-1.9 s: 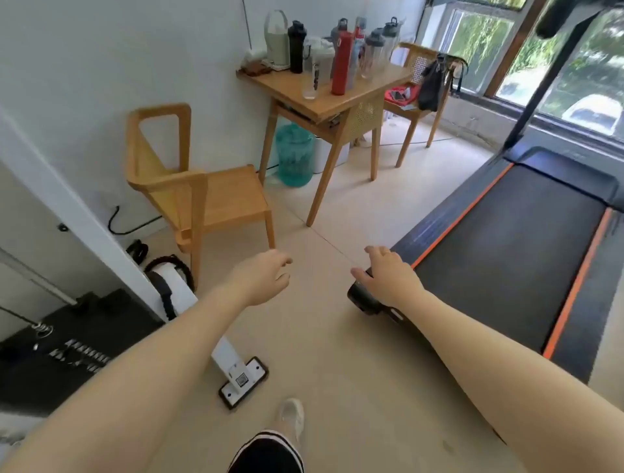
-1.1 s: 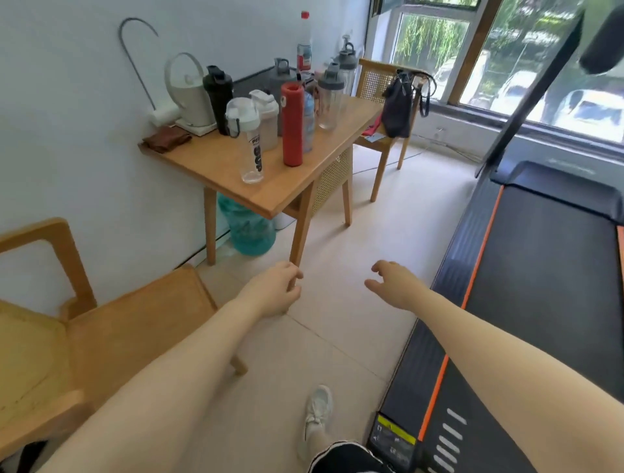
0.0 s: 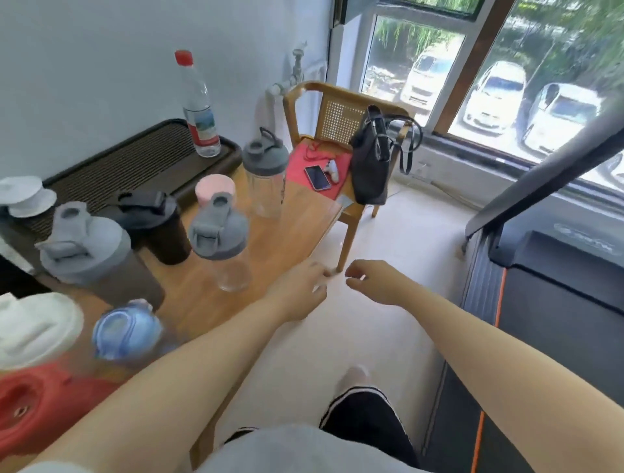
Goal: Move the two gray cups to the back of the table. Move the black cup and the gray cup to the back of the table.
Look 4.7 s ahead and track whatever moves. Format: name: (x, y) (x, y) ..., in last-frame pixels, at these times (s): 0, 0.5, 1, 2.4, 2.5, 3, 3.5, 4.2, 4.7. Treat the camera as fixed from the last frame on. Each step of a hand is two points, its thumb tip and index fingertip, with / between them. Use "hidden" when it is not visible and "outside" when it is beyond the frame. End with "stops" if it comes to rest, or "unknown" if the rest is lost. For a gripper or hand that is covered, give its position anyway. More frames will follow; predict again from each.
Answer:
clear shaker with gray lid and pink lettering: (224, 249) (224, 249) (230, 239) outside outside outside outside outside outside
clear shaker with gray lid and red FoYes lettering: (266, 176) (266, 176) (270, 172) outside outside outside outside outside outside
left hand: (324, 282)/(329, 272) (306, 228)/(300, 216) (255, 216)/(198, 192) outside outside outside outside outside outside
right hand: (346, 276)/(346, 273) (290, 181)/(283, 189) (268, 168)/(249, 115) outside outside outside outside outside outside

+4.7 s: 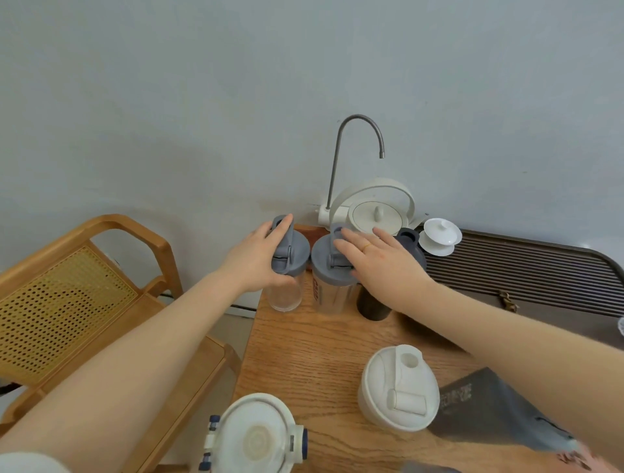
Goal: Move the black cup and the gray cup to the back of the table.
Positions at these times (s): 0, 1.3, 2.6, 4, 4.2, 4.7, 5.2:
clear shaker with gray lid and pink lettering: (288, 268) (286, 264) (278, 248) stops
clear shaker with gray lid and red FoYes lettering: (332, 273) (329, 267) (333, 245) stops
tall black shaker: (388, 281) (388, 281) (392, 281) (389, 264) stops
small white shaker: (399, 389) (399, 389) (399, 389) (405, 395) (402, 389) (315, 324) (273, 318)
tall smoky gray shaker: (492, 414) (492, 414) (492, 414) (493, 407) (495, 408) (414, 328) (329, 319)
left hand: (298, 278)/(291, 209) (288, 276)/(288, 204) (415, 295)/(425, 242) (417, 438)/(405, 329) (412, 427)/(402, 331) (320, 351)/(334, 250) (266, 343)/(293, 265)
right hand: (352, 269)/(336, 238) (336, 279)/(325, 214) (508, 416)/(452, 341) (525, 452)/(513, 355) (511, 448)/(492, 323) (407, 336)/(430, 266) (304, 330)/(340, 246)

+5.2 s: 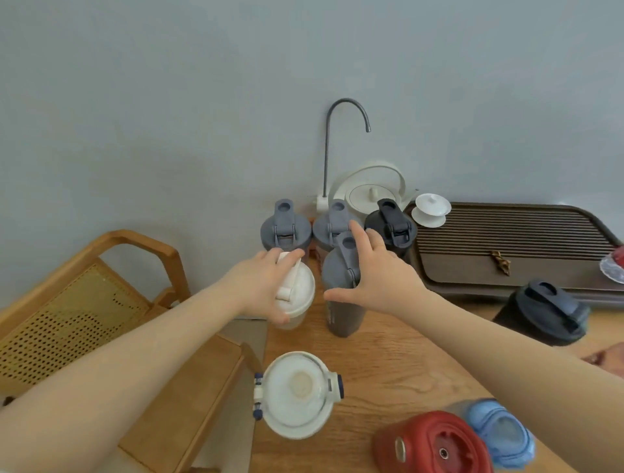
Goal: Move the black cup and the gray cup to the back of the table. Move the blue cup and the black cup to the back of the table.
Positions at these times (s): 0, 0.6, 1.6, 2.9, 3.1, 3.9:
small white shaker: (293, 293) (291, 288) (319, 297) stops
tall smoky gray shaker: (344, 285) (336, 281) (346, 271) stops
short black shaker: (541, 314) (541, 314) (536, 322) (498, 308) (477, 317) (457, 327)
small bottle with blue lid: (497, 431) (497, 431) (497, 431) (435, 335) (415, 336) (408, 331)
left hand: (291, 314)/(305, 243) (295, 307)/(295, 251) (553, 358)/(560, 314) (452, 327)/(426, 286) (437, 329)/(405, 289) (403, 308)/(423, 275)
right hand: (324, 295)/(346, 219) (354, 321)/(339, 263) (530, 340)/(530, 271) (491, 323)/(504, 249) (467, 330)/(480, 258) (478, 349)/(437, 277)

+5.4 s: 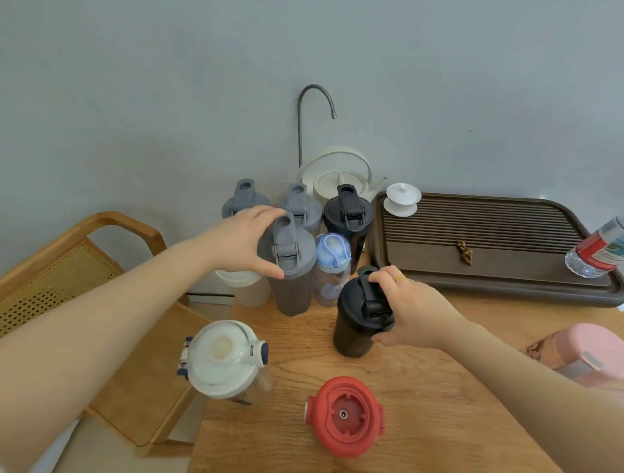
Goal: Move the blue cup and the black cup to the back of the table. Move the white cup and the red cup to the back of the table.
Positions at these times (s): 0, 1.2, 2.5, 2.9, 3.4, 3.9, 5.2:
small white shaker: (246, 283) (246, 283) (240, 266) (239, 263) (236, 252) stops
tall smoky gray shaker: (290, 263) (289, 256) (285, 266) (280, 268) (283, 262) (289, 263) (287, 247)
short black shaker: (362, 314) (344, 334) (334, 293) (334, 293) (339, 273) (333, 276) (337, 263)
small bottle with blue lid: (332, 267) (400, 289) (378, 309) stops
clear bottle with white lid and navy loop: (228, 363) (228, 363) (228, 363) (228, 363) (228, 363) (228, 363) (230, 348)
red thermos bottle: (344, 415) (344, 415) (344, 415) (344, 415) (344, 415) (344, 415) (296, 359)
left hand: (286, 275)/(287, 208) (356, 355)/(345, 294) (239, 271)/(229, 219) (239, 281)/(246, 225) (282, 279)/(287, 197) (292, 280)/(303, 213) (238, 366)/(195, 318)
right hand: (370, 337)/(365, 274) (403, 300)/(394, 252) (279, 285)/(273, 212) (273, 280)/(263, 218) (341, 294)/(346, 235) (328, 285)/(331, 226) (265, 359)/(296, 303)

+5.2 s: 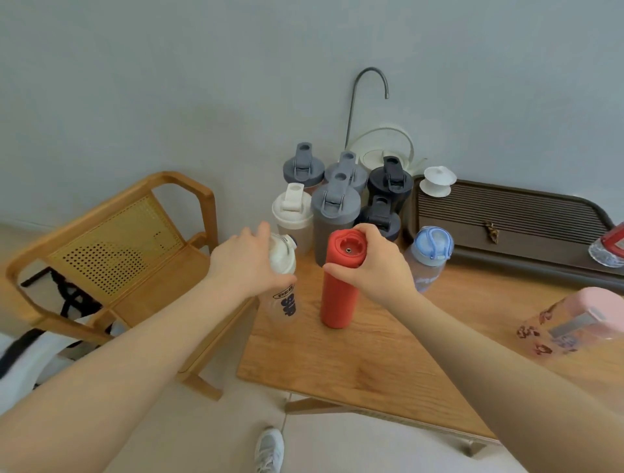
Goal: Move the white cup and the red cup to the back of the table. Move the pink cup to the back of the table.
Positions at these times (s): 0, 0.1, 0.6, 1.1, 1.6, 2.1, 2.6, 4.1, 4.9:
small bottle with blue lid: (428, 257) (428, 257) (428, 257) (428, 257) (428, 257) (428, 257) (416, 259) (358, 270) (358, 270)
clear bottle with white lid and navy loop: (281, 276) (278, 263) (269, 262) (291, 250) (293, 245) (289, 246) (284, 242) (287, 240) (273, 232)
red thermos bottle: (342, 278) (328, 266) (309, 259) (315, 253) (315, 251) (322, 250) (325, 250) (331, 251) (313, 247)
left hand: (298, 274)/(267, 236) (293, 261)/(263, 225) (244, 279)/(281, 214) (283, 253)/(290, 205) (290, 249)/(290, 195) (313, 243)/(311, 182) (299, 249)/(259, 196) (294, 251)/(265, 206) (490, 291)/(485, 268)
right hand: (322, 266)/(348, 232) (310, 254)/(338, 225) (312, 261)/(293, 207) (306, 247)/(318, 205) (305, 244)/(313, 191) (327, 253)/(341, 198) (405, 252)/(438, 231) (313, 250)/(343, 216) (567, 315)/outside

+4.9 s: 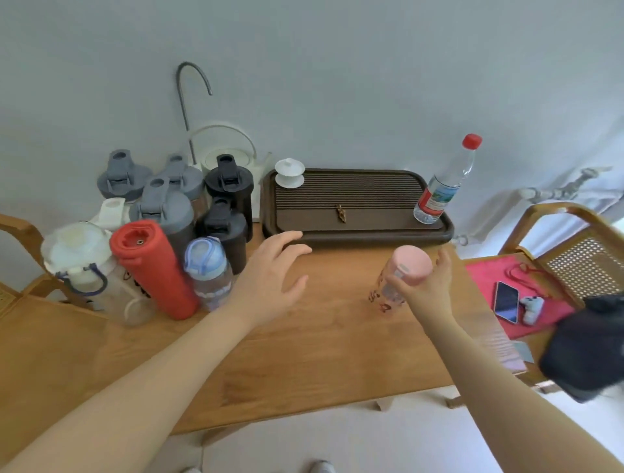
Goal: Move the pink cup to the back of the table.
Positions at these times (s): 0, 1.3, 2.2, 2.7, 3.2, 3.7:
small bottle with blue lid: (209, 271) (230, 274) (210, 277) (197, 273) (189, 250) (189, 250)
clear bottle with white lid and navy loop: (96, 270) (96, 270) (96, 270) (96, 270) (112, 266) (119, 267)
red thermos bottle: (156, 269) (156, 269) (171, 273) (178, 271) stops
pink cup with cartoon print: (400, 278) (264, 234) stops
left hand: (308, 274)/(308, 252) (210, 257)/(229, 226) (155, 278)/(159, 204) (164, 268)/(167, 205) (110, 301)/(68, 246) (119, 294)/(79, 248)
right hand: (387, 275)/(438, 247) (252, 241)/(270, 201) (219, 303)/(201, 254) (199, 288)/(195, 245) (116, 281)/(137, 217) (128, 278)/(144, 220)

